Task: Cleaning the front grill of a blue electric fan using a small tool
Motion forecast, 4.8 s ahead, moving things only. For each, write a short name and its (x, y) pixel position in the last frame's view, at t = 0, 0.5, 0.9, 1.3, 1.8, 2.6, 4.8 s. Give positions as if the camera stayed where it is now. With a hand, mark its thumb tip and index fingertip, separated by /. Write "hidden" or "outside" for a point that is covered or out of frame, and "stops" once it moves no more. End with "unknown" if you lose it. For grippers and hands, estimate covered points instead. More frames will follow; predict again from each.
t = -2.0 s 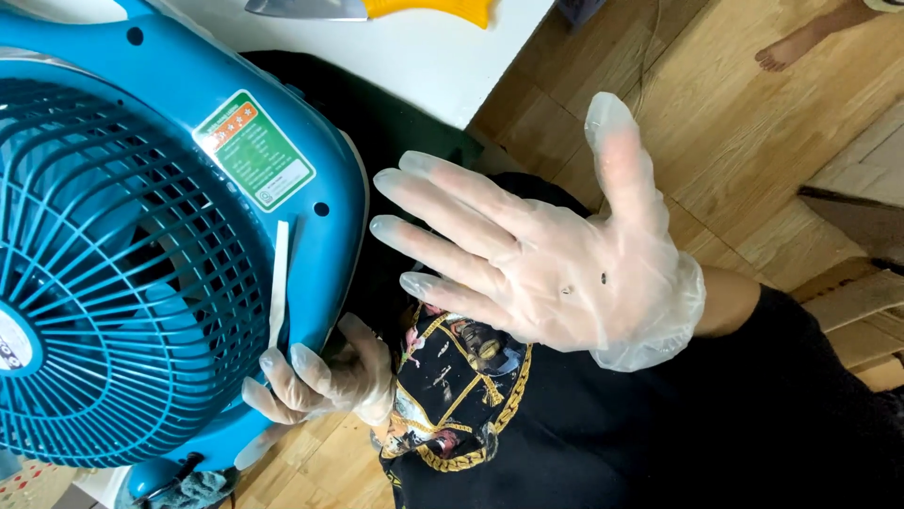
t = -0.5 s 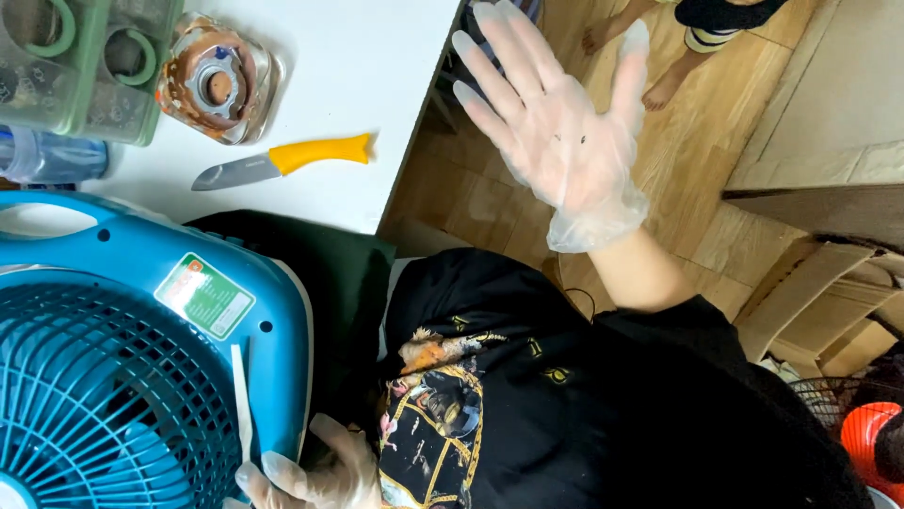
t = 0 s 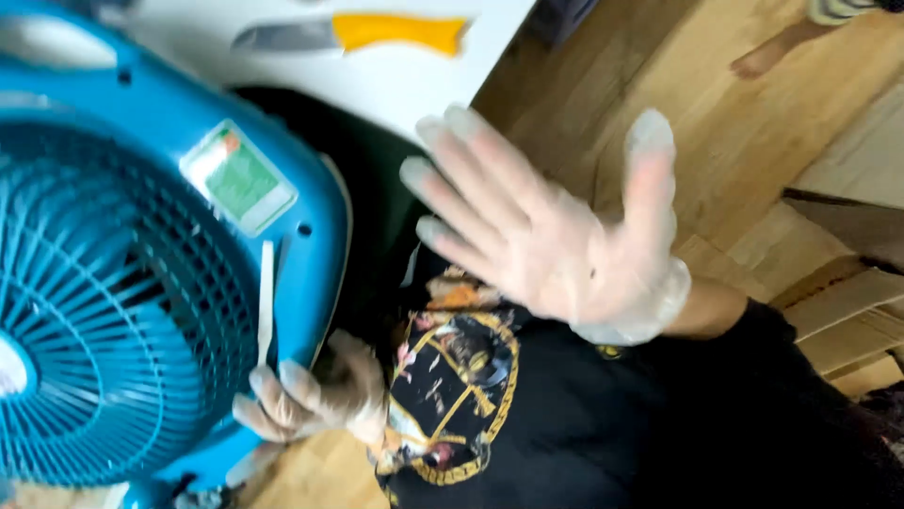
tiny dark screw: (592, 273) (525, 334) (528, 331) (530, 314) (503, 330) hidden hidden
tiny metal washer: (611, 201) (494, 339) (497, 336) (502, 322) hidden hidden hidden
right hand: (668, 132)/(463, 119) (528, 207)/(375, 237) (531, 203)/(380, 238) (521, 185)/(381, 231) (486, 214)/(362, 254) (480, 212)/(356, 252) unknown

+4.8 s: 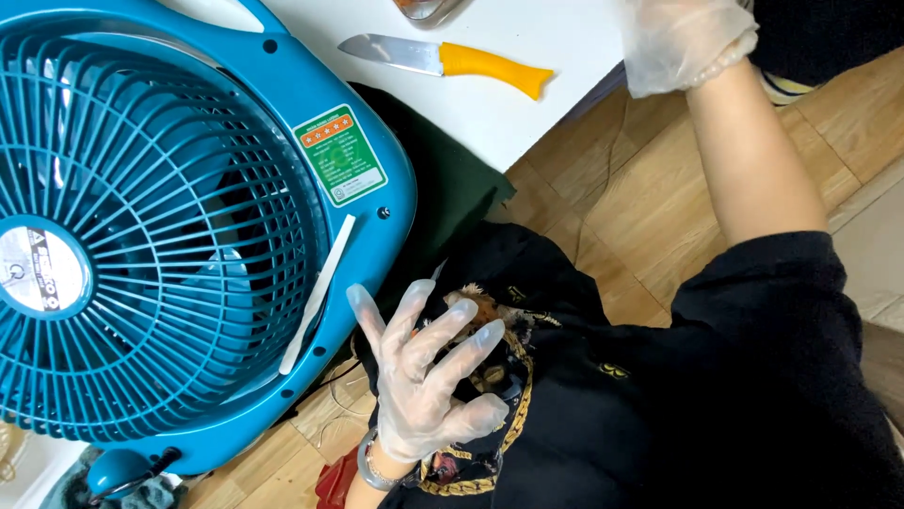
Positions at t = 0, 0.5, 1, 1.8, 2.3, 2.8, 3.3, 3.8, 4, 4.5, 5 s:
left hand: (497, 416)/(498, 330) (499, 411)/(497, 333) (498, 414)/(500, 335) (508, 415)/(509, 342) (509, 411)/(511, 347) (513, 400)/(518, 355) (519, 386)/(518, 353) (459, 387)/(472, 343) (437, 372)/(459, 327) (431, 376)/(466, 353) (467, 359)/(496, 336)

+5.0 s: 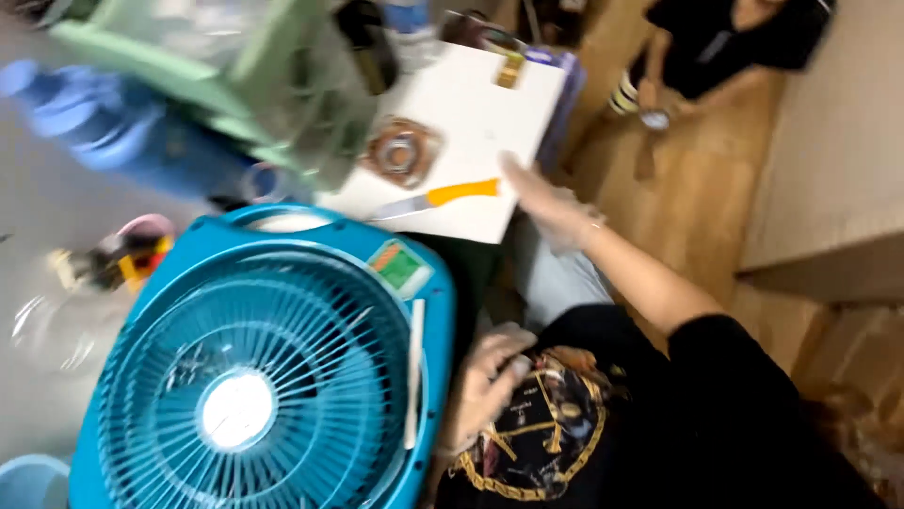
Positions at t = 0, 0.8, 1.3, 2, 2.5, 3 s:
left hand: (523, 362)/(534, 339) (560, 259)/(571, 249) (555, 160)/(564, 154) outside outside outside
right hand: (507, 166)/(506, 158) (496, 196)/(480, 183) outside outside outside outside

